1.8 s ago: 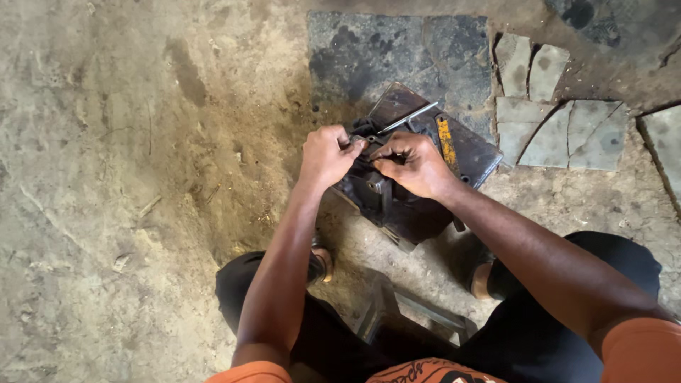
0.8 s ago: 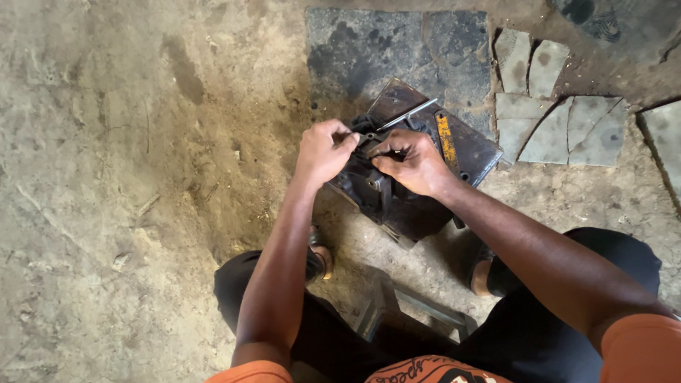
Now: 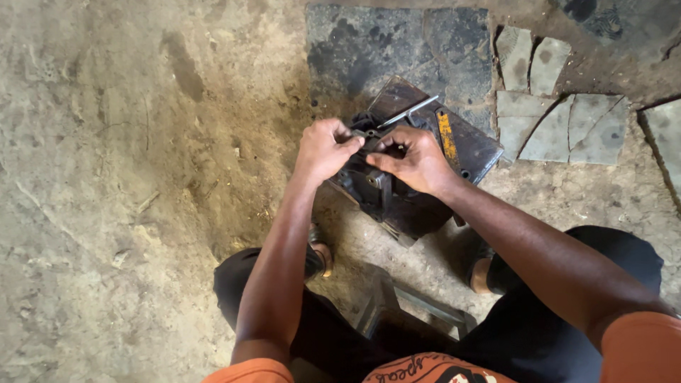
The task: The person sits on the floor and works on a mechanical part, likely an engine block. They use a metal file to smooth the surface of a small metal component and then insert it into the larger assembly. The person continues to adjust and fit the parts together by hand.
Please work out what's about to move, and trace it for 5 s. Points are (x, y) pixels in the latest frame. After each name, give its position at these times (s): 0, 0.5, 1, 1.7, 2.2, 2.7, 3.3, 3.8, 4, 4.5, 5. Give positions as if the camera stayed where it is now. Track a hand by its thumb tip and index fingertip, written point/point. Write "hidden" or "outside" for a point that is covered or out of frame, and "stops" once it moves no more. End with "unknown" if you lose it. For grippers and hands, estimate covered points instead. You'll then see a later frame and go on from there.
dark metal pump housing: (375, 179) (375, 179) (387, 148) (384, 154) (383, 161) (382, 162) (380, 167) (371, 172) stops
square four-hole metal cover: (364, 151) (355, 142) (360, 126) (354, 134) (349, 145) (351, 148) (355, 145) (360, 145) (357, 147) stops
left hand: (360, 142)/(347, 142) (360, 142)/(345, 134) (384, 167)/(334, 112) (367, 178)/(336, 118) (370, 188)/(331, 132) (368, 191)/(333, 131) (360, 197)/(336, 122) (347, 142)/(348, 135) (348, 143)/(345, 141) stops
right hand: (373, 160)/(380, 149) (396, 131)/(411, 116) (399, 114)/(413, 131) (393, 130)/(416, 156) (387, 143)/(414, 159) (387, 141)/(410, 156) (395, 138)/(400, 124) (372, 161)/(373, 146) (365, 162)/(372, 150) (363, 165)/(373, 155) (367, 166)/(365, 156)

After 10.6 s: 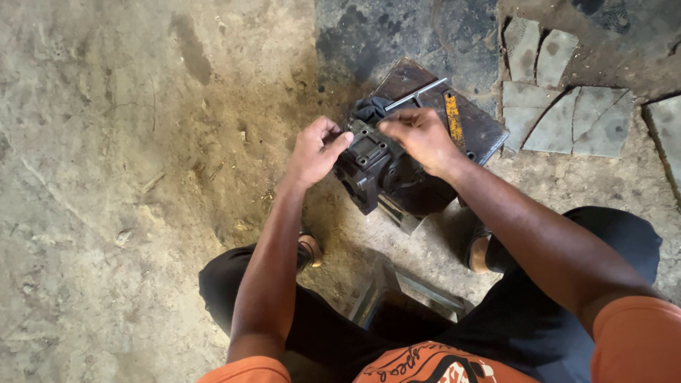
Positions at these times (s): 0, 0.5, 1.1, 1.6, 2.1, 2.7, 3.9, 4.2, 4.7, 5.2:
square four-hole metal cover: (365, 147) (363, 149) (358, 133) (389, 122) (424, 131) (395, 146) (394, 153) (400, 155) (389, 159) (415, 175)
left hand: (350, 136)/(339, 136) (348, 132)/(337, 130) (340, 120)/(329, 117) (371, 111)/(361, 108) (385, 112)/(389, 106) (363, 118)/(402, 118) (375, 132)/(406, 131) (390, 146)/(410, 130) (390, 152)/(405, 143) (419, 175)/(437, 167)
right hand: (385, 130)/(384, 127) (380, 161)/(381, 138) (375, 143)/(379, 130) (408, 103)/(421, 118) (454, 110)/(458, 123) (426, 128)/(426, 139) (427, 146)/(423, 142) (428, 147)/(417, 140) (423, 147)/(410, 155) (419, 151)/(401, 160)

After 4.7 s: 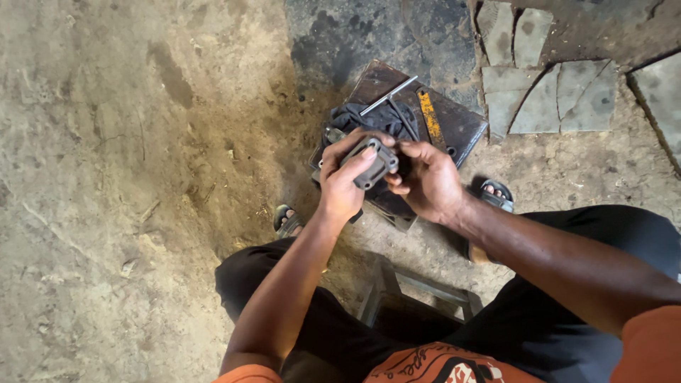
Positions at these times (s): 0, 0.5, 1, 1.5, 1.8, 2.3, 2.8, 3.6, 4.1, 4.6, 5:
square four-hole metal cover: (370, 163) (396, 176) (345, 152) (344, 154) (346, 153) (347, 154) (348, 153) (376, 162) stops
worn yellow flat metal blade: (432, 124) (432, 124) (431, 105) (435, 96) (432, 99) (437, 122) (440, 116) (461, 62) (457, 65) (453, 66) (446, 65)
left hand: (367, 156)/(384, 145) (399, 176)/(417, 166) (325, 139)/(348, 121) (328, 144)/(348, 125) (329, 143)/(349, 124) (331, 144)/(351, 124) (334, 143)/(354, 124) (359, 142)/(377, 124) (356, 139)/(377, 126) (351, 129)/(386, 129) (350, 131)/(385, 133)
right hand: (404, 146)/(393, 156) (404, 150)/(387, 161) (429, 131)/(423, 125) (426, 125)/(423, 108) (438, 122)/(427, 103) (446, 129)/(449, 119) (444, 123)/(448, 120) (442, 76)/(453, 71) (407, 116)/(424, 84) (400, 123)/(417, 83) (400, 131)/(412, 96)

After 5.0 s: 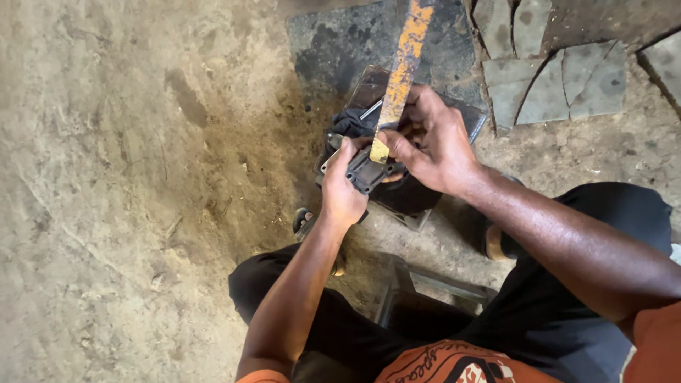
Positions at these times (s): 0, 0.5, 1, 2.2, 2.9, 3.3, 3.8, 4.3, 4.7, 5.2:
worn yellow flat metal blade: (402, 74) (409, 77) (404, 78) (431, 78) (429, 80) (433, 79) (437, 79) (429, 80) stops
left hand: (342, 138)/(378, 138) (344, 140)/(379, 140) (350, 143)/(380, 139) (342, 149)/(368, 139) (350, 150)/(370, 141) stops
right hand: (387, 135)/(397, 101) (389, 135)/(401, 103) (390, 140)/(399, 113) (403, 117)/(428, 102) (399, 123)/(416, 89) (398, 123)/(417, 98) (407, 117)/(425, 96) (400, 131)/(415, 100) (396, 131)/(411, 105) (399, 127)/(414, 98)

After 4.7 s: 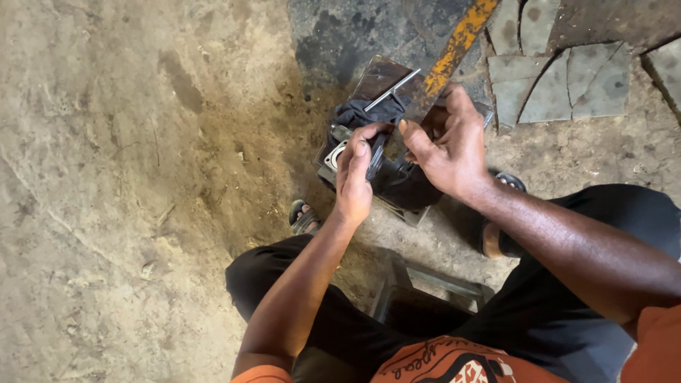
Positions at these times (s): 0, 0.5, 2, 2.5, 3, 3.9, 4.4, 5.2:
square four-hole metal cover: (376, 155) (375, 156) (366, 157) (371, 157) (375, 169) (377, 168) (375, 171) (380, 175)
worn yellow flat metal blade: (441, 73) (441, 72) (415, 79) (433, 76) (441, 70) (437, 72) (414, 83) (412, 95)
left hand: (361, 144)/(384, 130) (359, 142)/(384, 130) (345, 127)/(375, 110) (343, 132)/(378, 117) (361, 132)/(389, 150) (356, 130)/(388, 148) (356, 130)/(387, 145) (363, 131)/(397, 148)
right hand: (404, 124)/(420, 97) (407, 119)/(424, 90) (390, 133)/(404, 93) (394, 137)/(415, 96) (398, 129)/(423, 90) (403, 125)/(424, 85) (388, 149)/(407, 115) (392, 151)/(400, 123)

